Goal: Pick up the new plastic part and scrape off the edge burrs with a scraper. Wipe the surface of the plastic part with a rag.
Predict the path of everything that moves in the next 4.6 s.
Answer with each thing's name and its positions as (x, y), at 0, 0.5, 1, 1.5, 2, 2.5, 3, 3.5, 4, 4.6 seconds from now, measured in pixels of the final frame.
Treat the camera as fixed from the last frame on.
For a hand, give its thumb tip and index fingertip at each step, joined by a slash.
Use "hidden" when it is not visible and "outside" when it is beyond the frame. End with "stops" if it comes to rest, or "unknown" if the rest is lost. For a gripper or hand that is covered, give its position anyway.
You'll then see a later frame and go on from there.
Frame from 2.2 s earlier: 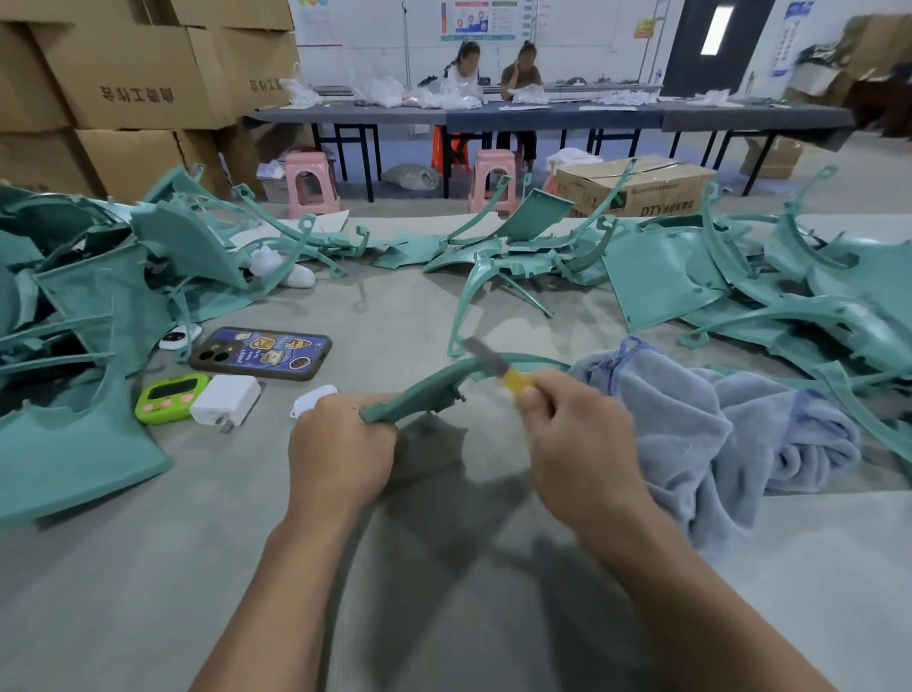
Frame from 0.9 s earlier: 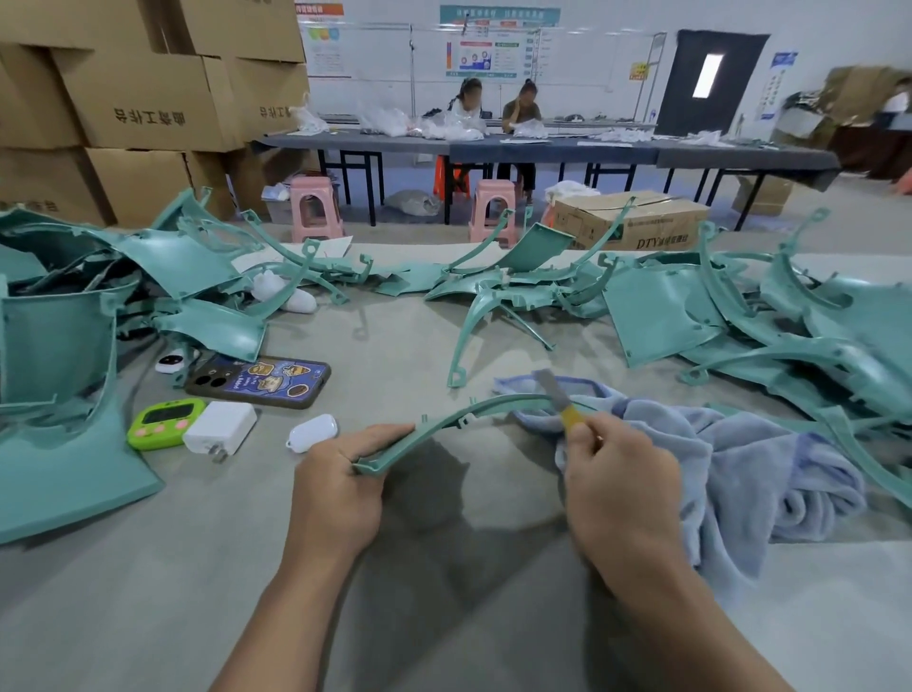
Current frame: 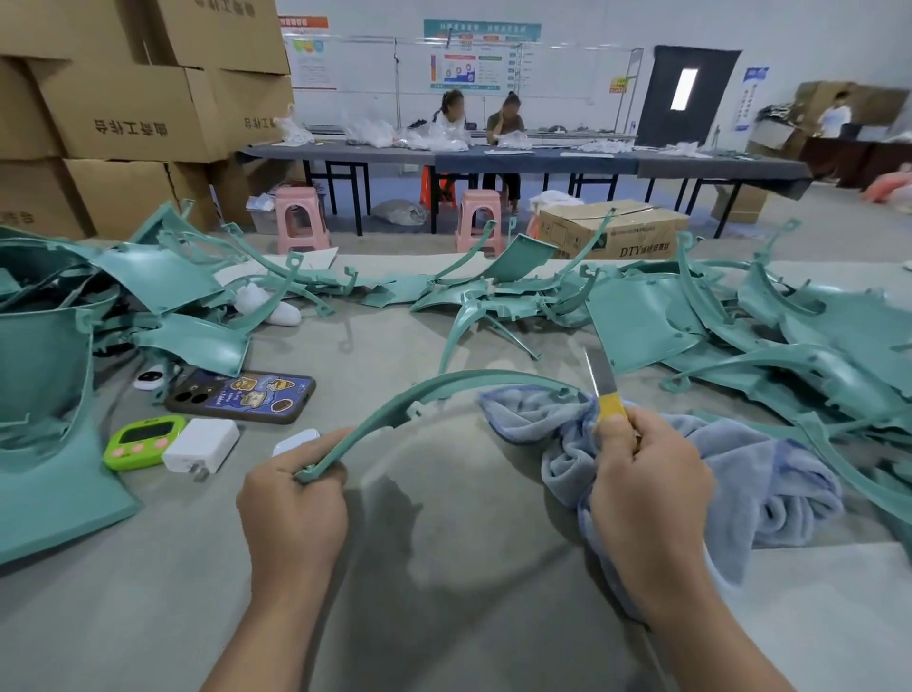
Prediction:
yellow-handled scraper: (608, 399) (591, 434) (571, 418) (558, 417) (497, 573) stops
blue-grey rag: (720, 478) (720, 478) (720, 478) (720, 478) (720, 478) (656, 501) (663, 500) (671, 510) (692, 499) (710, 487)
green plastic part with curved arm: (373, 421) (389, 438) (389, 438) (336, 409) (381, 443) (434, 498) (478, 505) (456, 497) (490, 496) (484, 489)
left hand: (334, 472)/(351, 418) (334, 483)/(367, 444) (338, 484)/(367, 433) (333, 458)/(328, 447) (330, 430)/(334, 411) (411, 423)/(430, 453) (458, 429)/(451, 492) (429, 418)/(430, 481) (477, 435)/(444, 495) (453, 432)/(417, 491)
right hand: (622, 419)/(609, 454) (596, 435)/(587, 468) (579, 419)/(568, 451) (568, 423)/(561, 465) (569, 445)/(595, 395) (481, 452)/(489, 455) (503, 421)/(504, 428) (496, 431)/(504, 442) (544, 399)/(552, 434) (584, 400)/(599, 418)

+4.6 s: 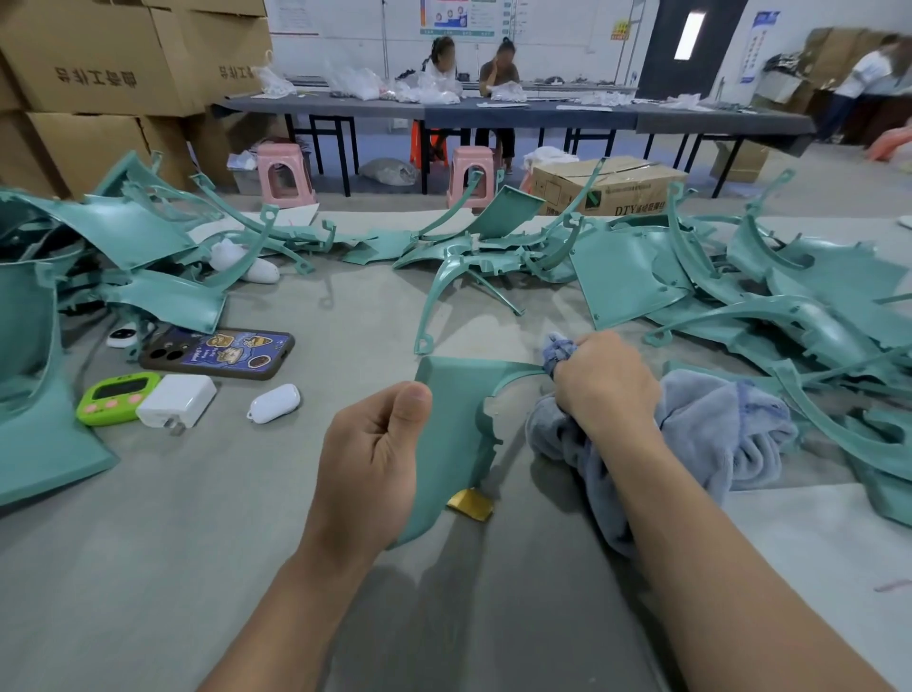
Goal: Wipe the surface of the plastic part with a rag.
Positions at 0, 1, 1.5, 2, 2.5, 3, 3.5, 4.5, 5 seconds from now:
blue-grey rag: (684, 435) (581, 458) (585, 458) (641, 455) (634, 459) (657, 437) (607, 465) (616, 457) (648, 460)
green plastic part with curved arm: (453, 435) (418, 416) (453, 382) (422, 405) (402, 380) (458, 424) (422, 362) (466, 450) (431, 411)
left hand: (421, 378)/(387, 438) (348, 382)/(379, 396) (425, 433)/(435, 370) (422, 457)/(434, 366) (416, 471)/(435, 353) (409, 510)/(474, 427) (406, 446)/(427, 398) (436, 475)/(461, 427) (420, 441)/(423, 398)
right hand: (565, 353)/(579, 372) (479, 398)/(478, 403) (497, 358)/(496, 378) (474, 384)/(469, 352) (473, 413)/(446, 411) (566, 350)/(572, 321) (404, 430)/(379, 423) (541, 354)/(515, 339) (508, 418)/(518, 437)

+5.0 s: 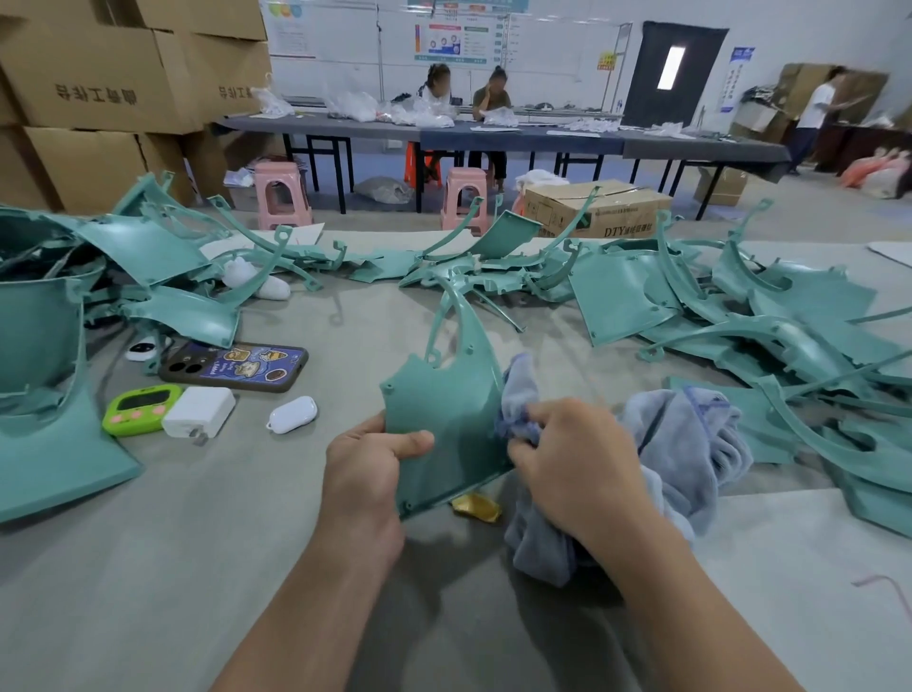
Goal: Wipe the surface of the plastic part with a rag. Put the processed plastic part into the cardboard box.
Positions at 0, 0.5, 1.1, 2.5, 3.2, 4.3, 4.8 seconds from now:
blue-grey rag: (648, 464) (603, 474) (628, 474) (620, 478) stops
green plastic part with curved arm: (449, 421) (395, 383) (434, 434) outside hidden hidden hidden
left hand: (438, 449)/(441, 408) (395, 422)/(398, 404) (390, 388)/(384, 451) outside unknown
right hand: (519, 428)/(528, 445) (398, 506)/(394, 513) (460, 423)/(451, 420) outside unknown

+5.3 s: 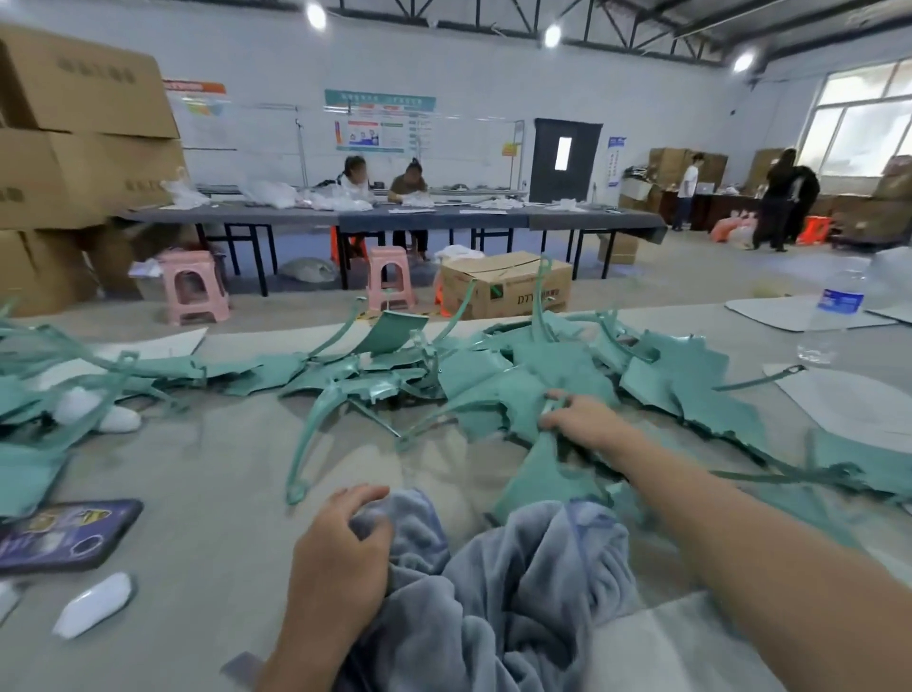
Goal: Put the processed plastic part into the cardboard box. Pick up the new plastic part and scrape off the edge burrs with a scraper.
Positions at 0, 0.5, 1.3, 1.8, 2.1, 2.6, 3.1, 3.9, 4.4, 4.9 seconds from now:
yellow-handled scraper: (245, 668) (245, 668) (245, 668) (245, 668) (245, 668) (245, 668) outside (269, 621) (334, 540) (294, 567)
blue-grey rag: (484, 592) (477, 610) (453, 647) (453, 647) (453, 647) (473, 608) (352, 665) stops
green plastic part with curved arm: (549, 482) (466, 496) (428, 480) (381, 430) (288, 478) (169, 535) (204, 562) (234, 579) (243, 580) (234, 588)
green plastic part with curved arm: (510, 399) (324, 464) stops
green plastic part with curved arm: (563, 364) (549, 370) (548, 384) stops
left hand: (380, 522)/(389, 490) (374, 535)/(386, 502) (330, 497)/(317, 476) (328, 488)/(330, 450) (307, 537)/(323, 509) (164, 575)/(185, 564) (173, 606)/(206, 558) (169, 655)/(214, 553) (168, 657)/(220, 555) (159, 661)/(219, 556)
right hand: (540, 430)/(548, 404) (535, 341)/(538, 354) (407, 402)/(430, 431) (440, 413)/(441, 378) (336, 520)/(344, 489) (460, 535)/(470, 457) (304, 687)/(299, 673) (282, 637)/(304, 643) (350, 559)/(362, 574) (307, 594)/(325, 602)

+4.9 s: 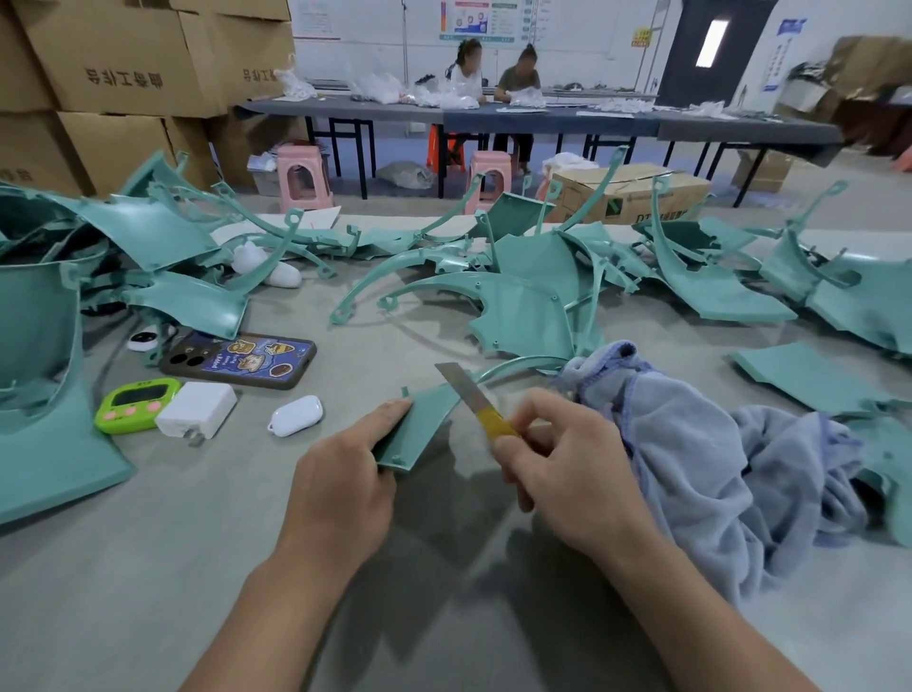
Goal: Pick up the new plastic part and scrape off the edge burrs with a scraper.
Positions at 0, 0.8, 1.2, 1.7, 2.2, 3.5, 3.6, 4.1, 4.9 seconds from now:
yellow-handled scraper: (484, 411) (570, 367) (516, 389) (539, 389) (561, 398) (612, 418) (608, 400) (581, 358) (509, 426)
green plastic part with curved arm: (420, 422) (361, 395) (381, 396) (367, 398) (374, 402) (367, 399) (362, 399) (396, 452) (404, 468)
left hand: (358, 468)/(402, 394) (342, 406)/(344, 394) (355, 417)/(332, 415) (344, 417)/(322, 416) (354, 418)/(320, 449) (347, 411)/(332, 437) (342, 406)/(341, 404) (372, 444)/(384, 426) (381, 456)/(394, 432)
right hand: (493, 438)/(512, 448) (568, 391)/(560, 421) (522, 407)/(523, 438) (548, 395)/(557, 437) (567, 399)/(582, 445) (625, 420)/(631, 443) (621, 405)/(624, 441) (588, 382)/(590, 419) (524, 437)/(527, 451)

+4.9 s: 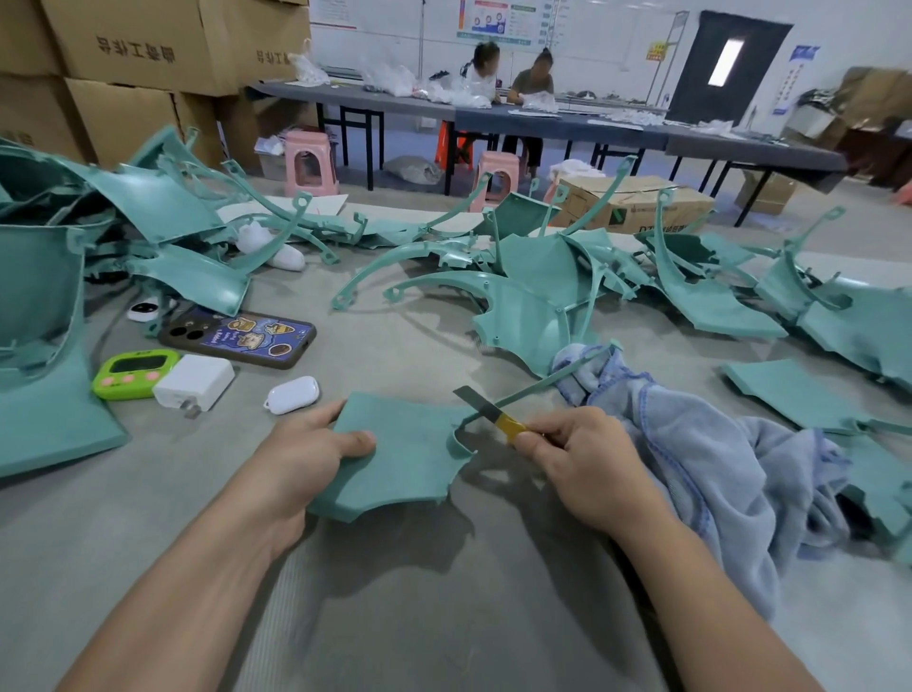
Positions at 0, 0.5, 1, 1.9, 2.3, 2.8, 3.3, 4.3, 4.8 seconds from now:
yellow-handled scraper: (502, 419) (577, 384) (554, 397) (492, 429) (497, 427) (552, 408) (574, 397) (529, 414) (523, 401)
left hand: (375, 440)/(389, 418) (373, 440)/(385, 418) (367, 436)/(377, 416) (371, 437)/(378, 414) (370, 436)/(375, 409) (372, 437)/(377, 408) (371, 438)/(379, 411) (372, 437)/(372, 401) (373, 435)/(375, 399)
right hand: (516, 431)/(518, 445) (594, 394)/(604, 434) (567, 407)/(576, 441) (515, 437)/(531, 471) (516, 432)/(533, 474) (561, 411)/(560, 433) (591, 408)/(590, 430) (543, 420)/(548, 455) (536, 414)/(539, 440)

